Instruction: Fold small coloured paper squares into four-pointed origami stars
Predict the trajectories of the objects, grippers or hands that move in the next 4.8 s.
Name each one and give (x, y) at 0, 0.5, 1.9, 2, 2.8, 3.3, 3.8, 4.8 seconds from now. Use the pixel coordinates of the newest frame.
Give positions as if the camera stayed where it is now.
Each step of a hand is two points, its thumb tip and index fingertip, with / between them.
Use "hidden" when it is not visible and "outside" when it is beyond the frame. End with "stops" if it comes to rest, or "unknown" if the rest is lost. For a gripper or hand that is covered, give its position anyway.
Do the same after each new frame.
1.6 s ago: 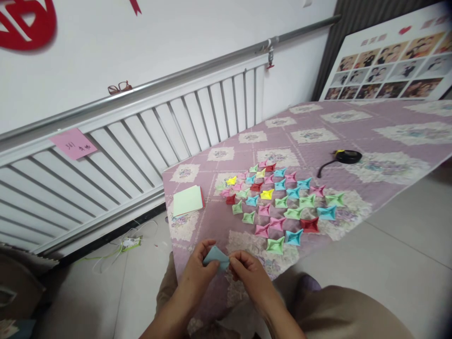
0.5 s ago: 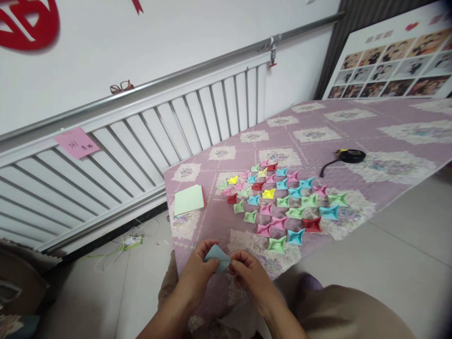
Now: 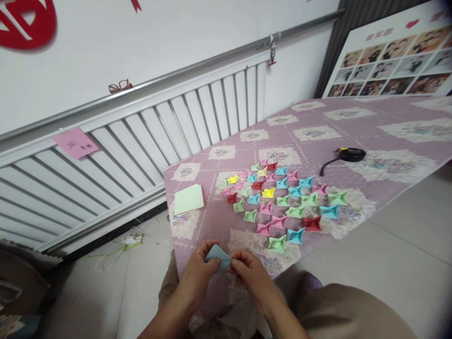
light blue folded paper: (219, 257) (221, 262) (222, 273) (222, 274) (221, 270) (219, 276) (223, 270) (226, 260)
left hand: (218, 262)/(218, 244) (224, 262)/(221, 248) (224, 260)/(220, 259) (224, 260)/(221, 259) (222, 254)/(221, 255) (223, 261)/(224, 257) (216, 252)/(223, 263) (225, 265)/(225, 265)
right hand: (231, 263)/(231, 264) (231, 262)/(233, 265) (229, 262)/(235, 267) (228, 261)/(233, 267) (223, 264)/(226, 268) (224, 279)/(215, 266) (226, 267)/(227, 271) (229, 261)/(230, 264)

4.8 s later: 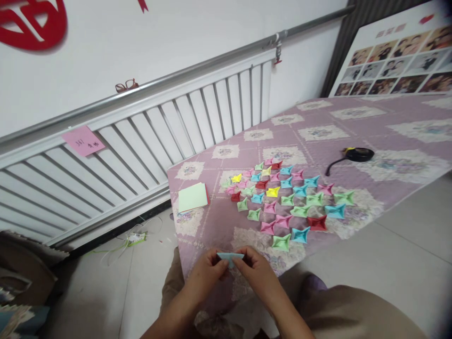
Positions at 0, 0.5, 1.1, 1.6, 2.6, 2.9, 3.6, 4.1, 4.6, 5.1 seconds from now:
light blue folded paper: (230, 257) (231, 258) (227, 266) (230, 257) (231, 267) (229, 264) (226, 266) (228, 256) stops
right hand: (233, 258)/(234, 261) (231, 261)/(233, 263) (230, 259)/(231, 267) (231, 254)/(233, 260) (230, 259)/(233, 262) (232, 259)/(229, 262) (231, 271)/(230, 275) (229, 260)/(233, 266) (231, 258)/(233, 263) (231, 257)/(232, 257)

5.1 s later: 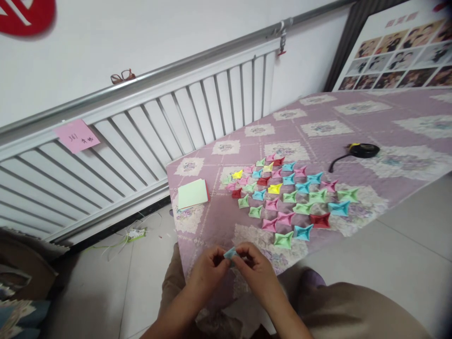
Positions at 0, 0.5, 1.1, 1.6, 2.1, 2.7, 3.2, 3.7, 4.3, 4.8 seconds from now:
light blue folded paper: (230, 253) (231, 256) (231, 257) (233, 262) (233, 261) (222, 263) (212, 271) stops
left hand: (229, 259)/(228, 262) (233, 264)/(232, 267) (231, 264)/(232, 270) (229, 258)/(228, 265) (234, 264)/(232, 272) (221, 270)/(221, 276) (208, 279)/(209, 285) (207, 264)/(211, 265) (210, 265)/(210, 266) (208, 271)/(208, 273)
right hand: (233, 255)/(234, 255) (235, 253)/(237, 249) (235, 253)/(234, 256) (234, 254)/(234, 259) (235, 252)/(234, 255) (227, 260)/(229, 263) (214, 266)/(216, 271) (216, 265)/(213, 268) (220, 268)/(217, 271) (217, 268)/(217, 277)

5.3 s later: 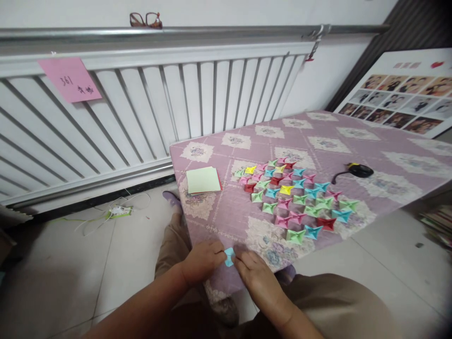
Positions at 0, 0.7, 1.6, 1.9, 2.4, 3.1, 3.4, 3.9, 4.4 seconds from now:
left hand: (223, 259)/(221, 260) (225, 256)/(223, 258) (229, 256)/(231, 255) (230, 253)/(231, 257) (229, 252)/(230, 257) (228, 255)/(228, 258) (228, 256)/(227, 258) stops

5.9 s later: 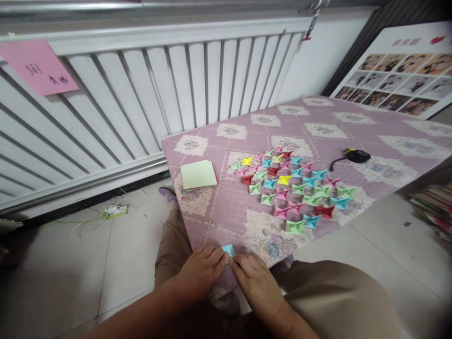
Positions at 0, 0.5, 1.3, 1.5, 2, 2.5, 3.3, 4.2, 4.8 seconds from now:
left hand: (221, 270)/(229, 256) (222, 273)/(230, 257) (226, 273)/(231, 257) (225, 273)/(231, 257) (219, 270)/(229, 258) (226, 256)/(227, 246) (224, 249)/(228, 249) (228, 260)/(231, 259) (225, 252)/(224, 259)
right hand: (237, 267)/(227, 260) (240, 267)/(230, 257) (242, 269)/(232, 258) (240, 269)/(233, 259) (236, 254)/(234, 250) (238, 253)/(235, 248) (237, 249)/(235, 252) (237, 255)/(235, 259) (236, 252)/(237, 258)

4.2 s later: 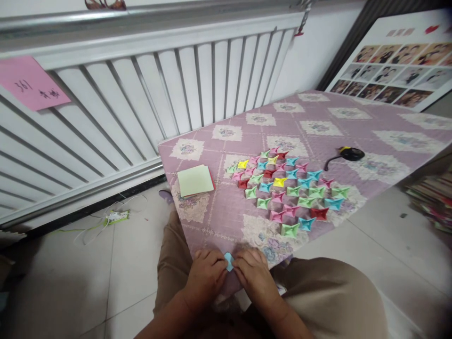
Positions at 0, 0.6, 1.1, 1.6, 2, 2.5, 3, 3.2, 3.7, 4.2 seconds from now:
left hand: (225, 267)/(229, 265) (223, 259)/(222, 266) (223, 257)/(220, 262) (224, 257)/(219, 258) (224, 257)/(217, 253) (223, 259)/(217, 254) (225, 261)/(219, 257) (227, 262)/(220, 256) (225, 260)/(221, 257) (224, 260)/(224, 260)
right hand: (234, 261)/(232, 265) (233, 258)/(234, 264) (233, 256)/(236, 263) (232, 255)/(237, 263) (232, 257)/(236, 260) (234, 258)/(239, 259) (239, 260)/(242, 259) (240, 260)/(243, 258) (240, 262)/(243, 259) (236, 266)/(238, 264)

